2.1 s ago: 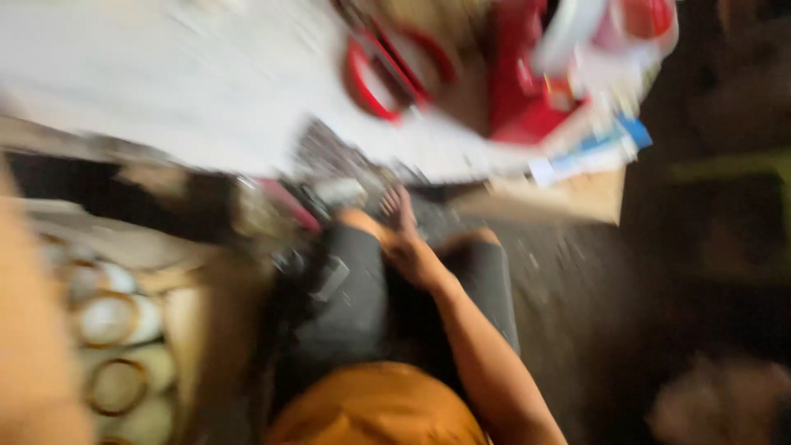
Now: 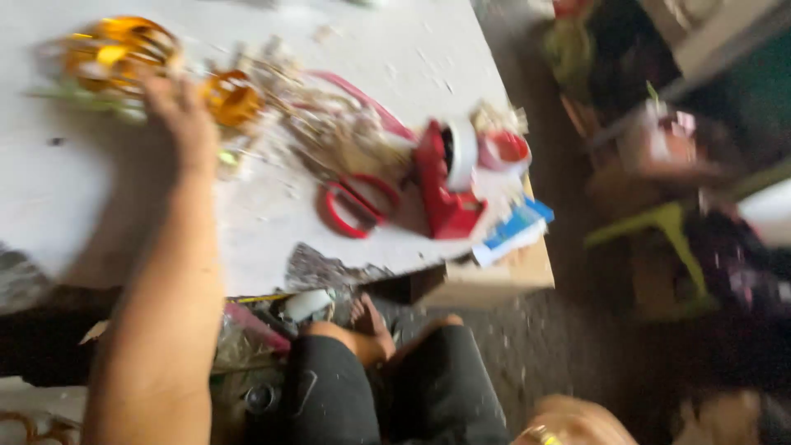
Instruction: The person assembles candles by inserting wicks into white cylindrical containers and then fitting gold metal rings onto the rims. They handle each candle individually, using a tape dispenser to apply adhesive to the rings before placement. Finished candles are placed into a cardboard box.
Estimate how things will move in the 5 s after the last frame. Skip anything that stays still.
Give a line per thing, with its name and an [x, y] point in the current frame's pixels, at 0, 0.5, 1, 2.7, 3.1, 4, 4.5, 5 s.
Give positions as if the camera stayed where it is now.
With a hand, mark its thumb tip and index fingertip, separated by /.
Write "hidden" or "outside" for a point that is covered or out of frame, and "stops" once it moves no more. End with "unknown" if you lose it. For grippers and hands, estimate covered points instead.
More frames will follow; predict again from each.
white candle in glass jar: hidden hidden outside [271, 108] [216, 227] [231, 202] [224, 204] [223, 204]
red-handled scissors: [352, 201] [352, 201] [352, 201] [352, 201] [352, 201] [366, 217] [284, 201] [269, 202]
thin wooden wick stick: hidden hidden hidden hidden [141, 215] [115, 214] stops
left hand: [173, 83]/[152, 68] [207, 84]/[168, 69] [184, 95]/[145, 80] [170, 103]/[138, 92] [163, 198]/[157, 165] [271, 252]/[187, 170] [270, 250]/[194, 189] [272, 243]/[205, 192]

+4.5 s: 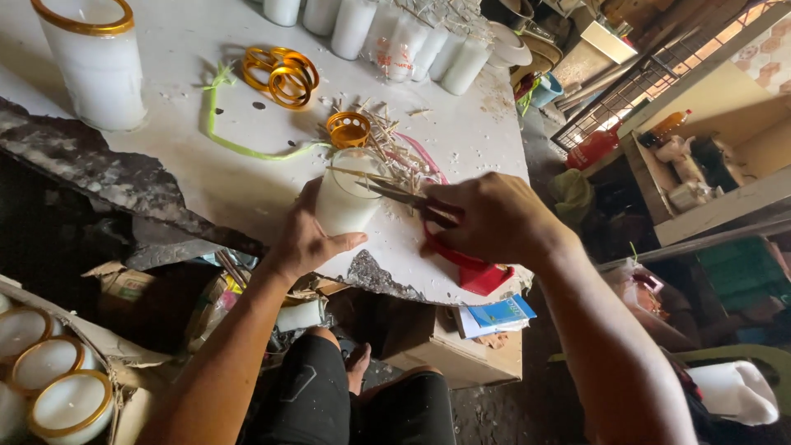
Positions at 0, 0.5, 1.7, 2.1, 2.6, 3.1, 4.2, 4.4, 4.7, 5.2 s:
white candle in glass jar: [347, 194] [350, 194] [352, 204] [347, 208] [346, 213] [355, 200] [355, 207] [382, 190] [420, 187] [351, 204]
red-handled scissors: [418, 204] [415, 201] [413, 249] stops
left hand: [371, 236]/[339, 177] [377, 231]/[346, 181] [356, 247]/[348, 188] [357, 246]/[349, 189] [355, 246]/[349, 193] [357, 243]/[344, 182] [322, 206]/[334, 191] [310, 194]/[323, 171] [300, 186]/[309, 164] [268, 176]/[296, 163]
right hand: [437, 237]/[421, 200] [424, 228]/[407, 186] [395, 175]/[390, 159] [342, 164]/[333, 154] [354, 162]/[342, 153] [384, 148]/[376, 144] [322, 236]/[380, 176] [372, 174]/[396, 154] [440, 155]/[419, 157] [321, 238]/[369, 182]

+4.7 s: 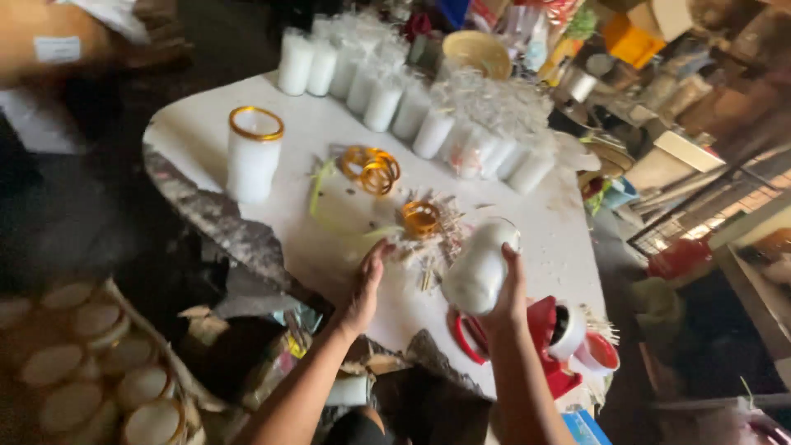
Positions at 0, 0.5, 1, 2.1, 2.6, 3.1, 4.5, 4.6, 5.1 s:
white candle in glass jar: [481, 266] [416, 273] [395, 277] [433, 289] [419, 277] [429, 282] [380, 351] [381, 365] [385, 351]
gold metal ring: hidden hidden hidden [449, 266] [481, 296] [470, 242] [469, 286] [419, 339] [466, 285]
left hand: [375, 252]/[384, 235] [351, 242]/[373, 233] [365, 192]/[375, 186] [409, 261]/[423, 262] [431, 301]/[405, 242] [442, 306]/[417, 223] [357, 343]/[396, 356] [358, 344]/[397, 355] [364, 334]/[404, 350]
right hand: [502, 239]/[482, 239] [387, 300]/[434, 256] [392, 302]/[428, 261] [470, 279]/[488, 242] [498, 289]/[496, 273] [490, 242]/[486, 224] [444, 313]/[482, 276] [412, 363]/[445, 304] [446, 311]/[485, 281]

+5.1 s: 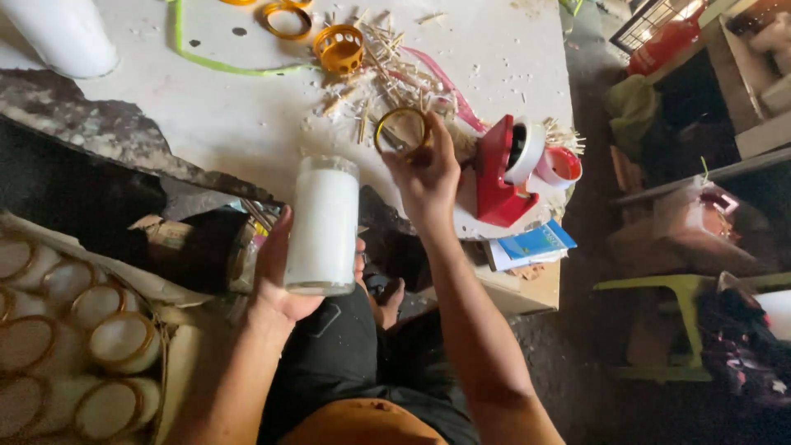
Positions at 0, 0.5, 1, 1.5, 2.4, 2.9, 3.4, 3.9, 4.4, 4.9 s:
white candle in glass jar: [324, 226] [319, 229] [326, 241] [312, 218] [345, 187] [343, 188] [392, 162] [399, 168] [401, 164] [414, 161]
gold metal ring: [402, 132] [332, 210] [363, 161] [407, 148] [405, 179] [477, 185] [477, 168] [409, 134] [412, 134] [428, 135]
left hand: [294, 215]/[344, 221] [291, 213]/[328, 212] [289, 222]/[332, 221] [268, 216]/[332, 221] [306, 159]/[341, 161] [305, 162]/[335, 161] [417, 206]/[380, 135] [426, 179]/[388, 92] [422, 177]/[388, 105] [438, 193]/[379, 106]
right hand: [384, 169]/[422, 122] [348, 226]/[364, 162] [358, 202]/[389, 132] [357, 211]/[375, 187] [374, 218]/[435, 165] [450, 212]/[512, 181] [500, 149]/[500, 129] [419, 111]/[409, 97] [439, 121]/[426, 106] [549, 169]/[557, 148]

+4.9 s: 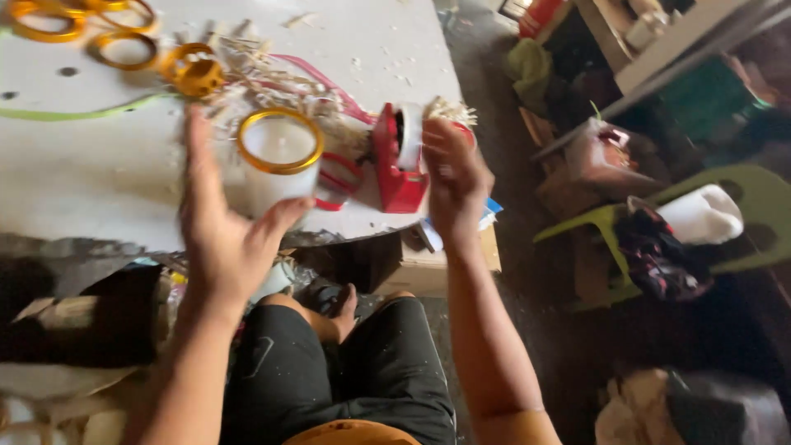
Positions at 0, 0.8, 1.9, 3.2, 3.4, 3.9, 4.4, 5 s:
white candle in glass jar: [281, 169] [281, 169] [292, 175] [270, 181] [273, 186] [278, 181] [274, 174] [273, 166]
gold metal ring: [281, 140] [281, 140] [291, 138] [269, 149] [269, 159] [277, 156] [271, 142] [270, 135]
left hand: [304, 201]/[204, 124] [412, 189]/[426, 202] [236, 134]/[240, 129] [273, 206]/[235, 96] [308, 211]/[254, 114] [297, 216]/[273, 121] [255, 198]/[237, 107] [302, 184]/[258, 100]
right hand: [422, 147]/[425, 124] [452, 361]/[482, 345] [409, 217]/[414, 209] [304, 151]/[302, 148] [301, 185]/[298, 168] [327, 162]/[346, 147] [323, 147]/[322, 110] [308, 129]/[299, 97]

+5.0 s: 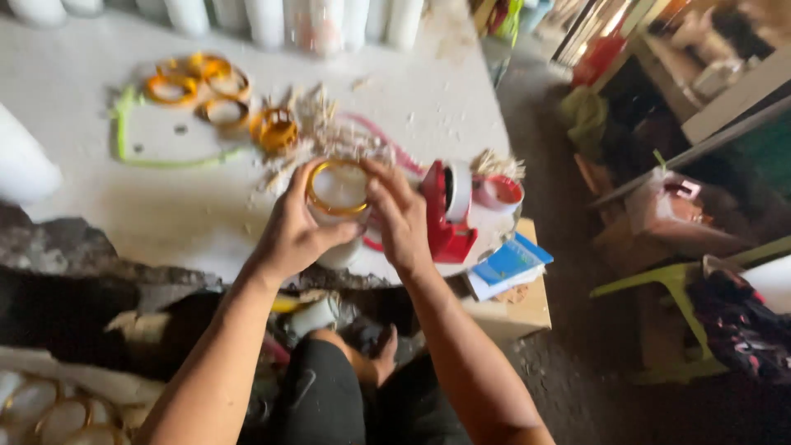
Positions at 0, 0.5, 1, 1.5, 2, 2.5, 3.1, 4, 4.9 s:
white candle in glass jar: [337, 213] [342, 212] [342, 212] [342, 212] [342, 212] [345, 205] [350, 198] [335, 225] [345, 176]
left hand: [361, 229]/[331, 157] [457, 300]/[456, 278] [460, 241]/[472, 258] [469, 247]/[475, 256] [329, 244]/[341, 244] [302, 172]/[304, 173] [383, 207]/[306, 158] [315, 237]/[318, 167] [367, 220]/[312, 154]
right hand: [371, 183]/[365, 155] [466, 217]/[478, 195] [501, 406]/[529, 394] [472, 366]/[487, 342] [463, 295]/[476, 278] [433, 256]/[443, 243] [390, 308]/[400, 312] [366, 224]/[353, 162] [377, 247]/[375, 216]

